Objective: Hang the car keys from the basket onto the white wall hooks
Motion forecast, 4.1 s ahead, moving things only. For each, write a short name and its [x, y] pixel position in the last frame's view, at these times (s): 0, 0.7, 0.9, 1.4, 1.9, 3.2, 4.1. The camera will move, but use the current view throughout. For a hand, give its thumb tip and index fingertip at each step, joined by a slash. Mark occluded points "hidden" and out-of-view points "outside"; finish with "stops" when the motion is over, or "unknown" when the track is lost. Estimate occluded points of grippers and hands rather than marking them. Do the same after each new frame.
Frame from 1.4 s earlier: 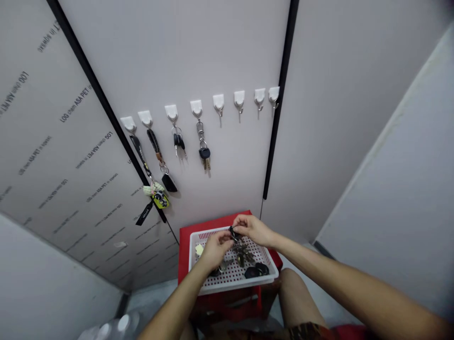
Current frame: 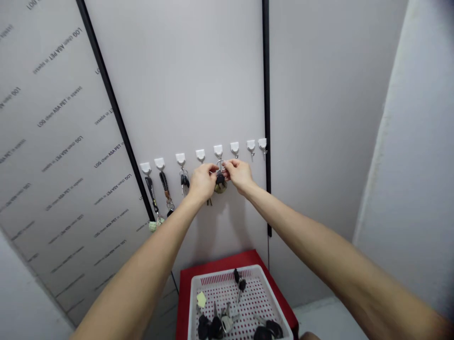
small bunch of black-headed keys: [240, 282] [239, 281] [236, 276] [228, 285] [232, 271] [236, 171] [237, 171]
left hand: [215, 173]/[219, 170] [223, 291]/[227, 283] [227, 303]/[228, 289] [225, 273]/[227, 277] [230, 267]/[231, 265] [232, 206]/[232, 196] [210, 322]/[216, 322]
right hand: [223, 162]/[223, 166] [243, 271]/[237, 272] [240, 281]/[240, 281] [234, 280]/[232, 280] [230, 258]/[231, 258] [241, 161]/[240, 163] [230, 323]/[225, 319]

